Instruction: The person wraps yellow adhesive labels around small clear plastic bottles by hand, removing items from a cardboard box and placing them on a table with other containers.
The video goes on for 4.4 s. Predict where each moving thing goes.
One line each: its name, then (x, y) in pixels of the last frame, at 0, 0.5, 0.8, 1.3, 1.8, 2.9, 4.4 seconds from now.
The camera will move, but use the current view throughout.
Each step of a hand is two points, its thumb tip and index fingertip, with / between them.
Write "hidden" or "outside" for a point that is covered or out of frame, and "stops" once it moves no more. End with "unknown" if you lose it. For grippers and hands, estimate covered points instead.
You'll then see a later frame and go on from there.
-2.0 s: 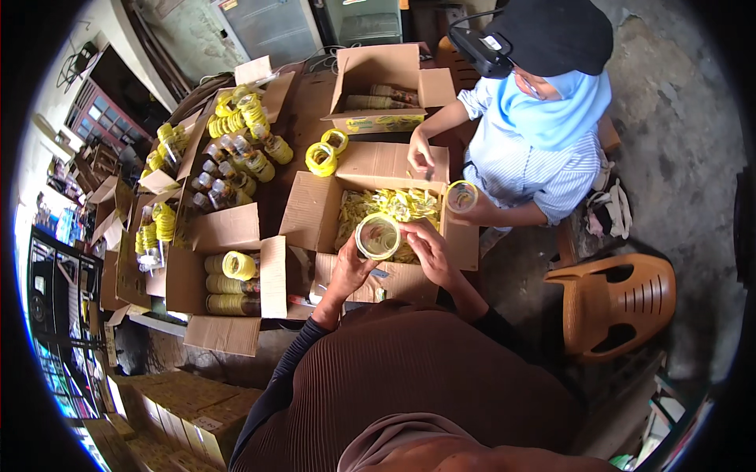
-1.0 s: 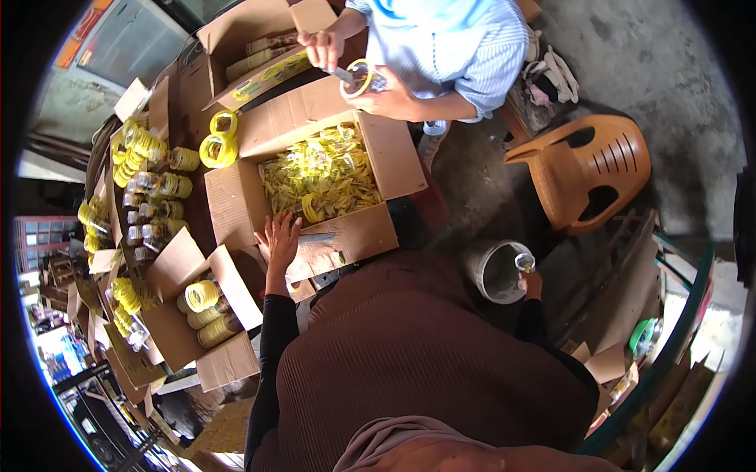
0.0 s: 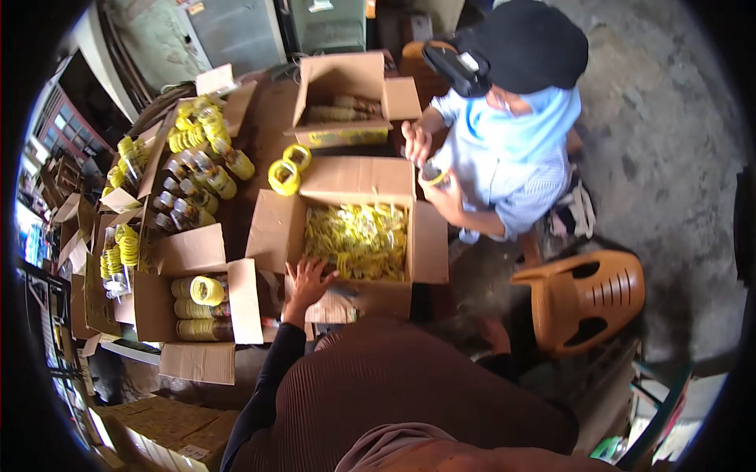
clear plastic cup with yellow rim: (469, 316) (478, 286) (478, 281) (438, 263) (407, 255) (327, 265) hidden
left hand: (335, 273)/(323, 257) (314, 139)/(304, 105) (337, 107)/(312, 63) (352, 155)/(333, 100) (267, 293)/(254, 243) (335, 274)/(305, 237) (215, 253)/(195, 246)
right hand: (480, 309)/(479, 313) (482, 291)/(488, 289) (483, 291)/(491, 284) (454, 279)/(457, 266) (421, 269)/(421, 253) (354, 265)/(356, 257) (377, 272)/(375, 266)

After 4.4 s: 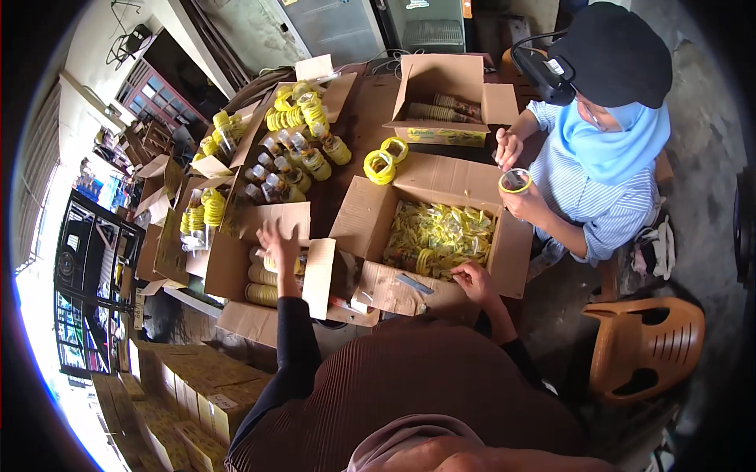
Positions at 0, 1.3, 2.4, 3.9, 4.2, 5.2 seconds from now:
clear plastic cup with ragged yellow seal: (378, 164) (380, 164) (445, 265) (413, 273) (398, 261) (438, 264)
left hand: (300, 225)/(281, 215) (376, 175)/(371, 148) (437, 289)/(438, 219) (423, 288)/(414, 254) (410, 276)/(386, 240) (205, 269)/(196, 274)
right hand: (454, 274)/(454, 268) (463, 273)/(464, 268) (452, 255)/(454, 245) (483, 215)/(486, 215) (465, 248)/(469, 245) (446, 252)/(453, 243)

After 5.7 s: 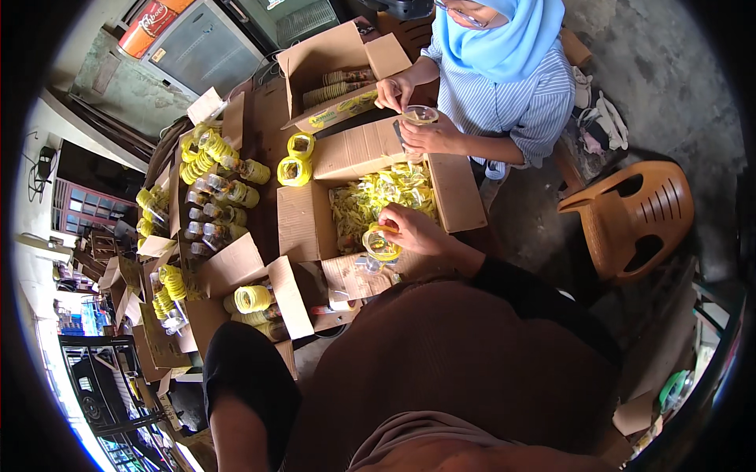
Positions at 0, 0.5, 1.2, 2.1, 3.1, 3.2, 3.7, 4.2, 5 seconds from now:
right hand: (381, 232)/(386, 222) (382, 236)/(386, 226) (384, 235)/(386, 225) (387, 234)/(388, 226) (388, 234)/(394, 227) (387, 229)/(394, 224) (416, 184)/(417, 188) (407, 213)/(407, 206) (381, 241)/(384, 231)

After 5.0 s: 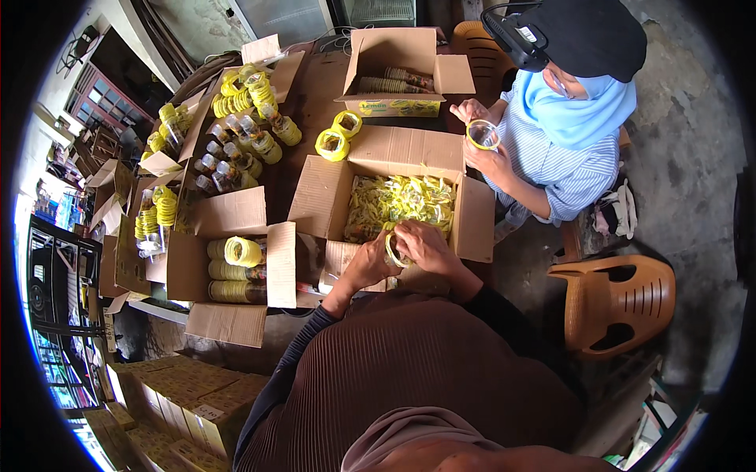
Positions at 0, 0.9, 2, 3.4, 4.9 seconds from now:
clear plastic cup with ragged yellow seal: (397, 249) (381, 236) (398, 247) (365, 238) (374, 229)
left hand: (399, 267)/(387, 227) (386, 251)/(367, 216) (399, 257)/(390, 228) (386, 249)/(354, 221) (390, 240)/(361, 217)
right hand: (396, 242)/(402, 234) (424, 222)/(425, 217) (409, 226)/(411, 228) (389, 247)/(392, 229) (405, 218)/(402, 216)

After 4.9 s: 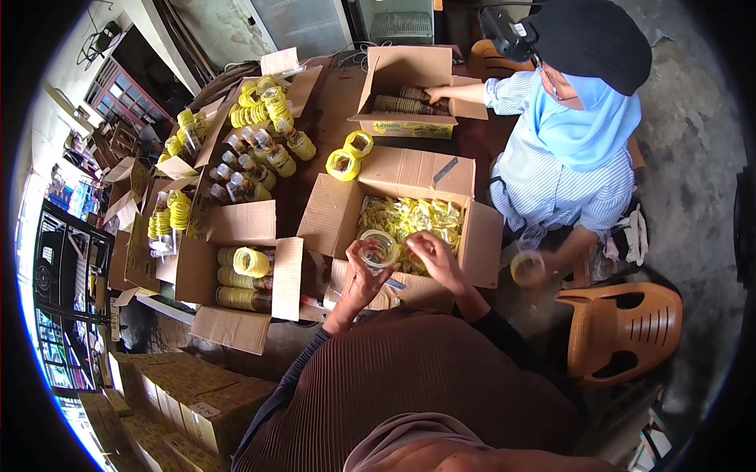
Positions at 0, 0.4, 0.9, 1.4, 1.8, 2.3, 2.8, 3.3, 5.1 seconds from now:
clear plastic cup with ragged yellow seal: (378, 250) (380, 257) (380, 255) (349, 256) (345, 268) (355, 255) (366, 256) (372, 257) (372, 256)
small grey metal blade: (393, 283) (393, 283) (393, 283) (393, 283) (393, 266) (393, 257) (384, 262) (392, 254) (390, 255)
left hand: (393, 262)/(366, 239) (397, 275)/(364, 237) (383, 261)/(368, 242) (362, 265)/(339, 246) (349, 266)/(330, 245) (367, 264)/(361, 255) (376, 261)/(371, 253) (383, 266)/(380, 257) (382, 269)/(380, 264)
right hand: (410, 241)/(407, 239) (402, 251)/(399, 251) (403, 258)/(402, 253) (390, 268)/(393, 253) (394, 271)/(399, 262) (397, 260)/(397, 251) (392, 263)/(392, 257) (396, 253)/(397, 244) (394, 254)/(396, 246)

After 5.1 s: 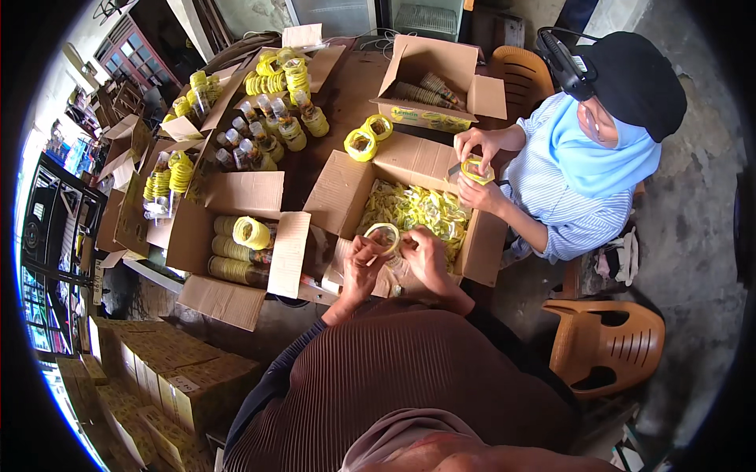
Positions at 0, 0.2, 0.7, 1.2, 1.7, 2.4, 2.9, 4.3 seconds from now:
small grey metal blade: (403, 241) (405, 242) (404, 241) (397, 247) (400, 242) (405, 244) (405, 243) (418, 234)
right hand: (404, 241)/(407, 234) (408, 245)/(411, 237) (405, 247)/(407, 240) (405, 250)/(405, 243) (404, 248)/(405, 240) (407, 247)/(410, 239) (408, 247)/(410, 240) (419, 240)/(423, 234)

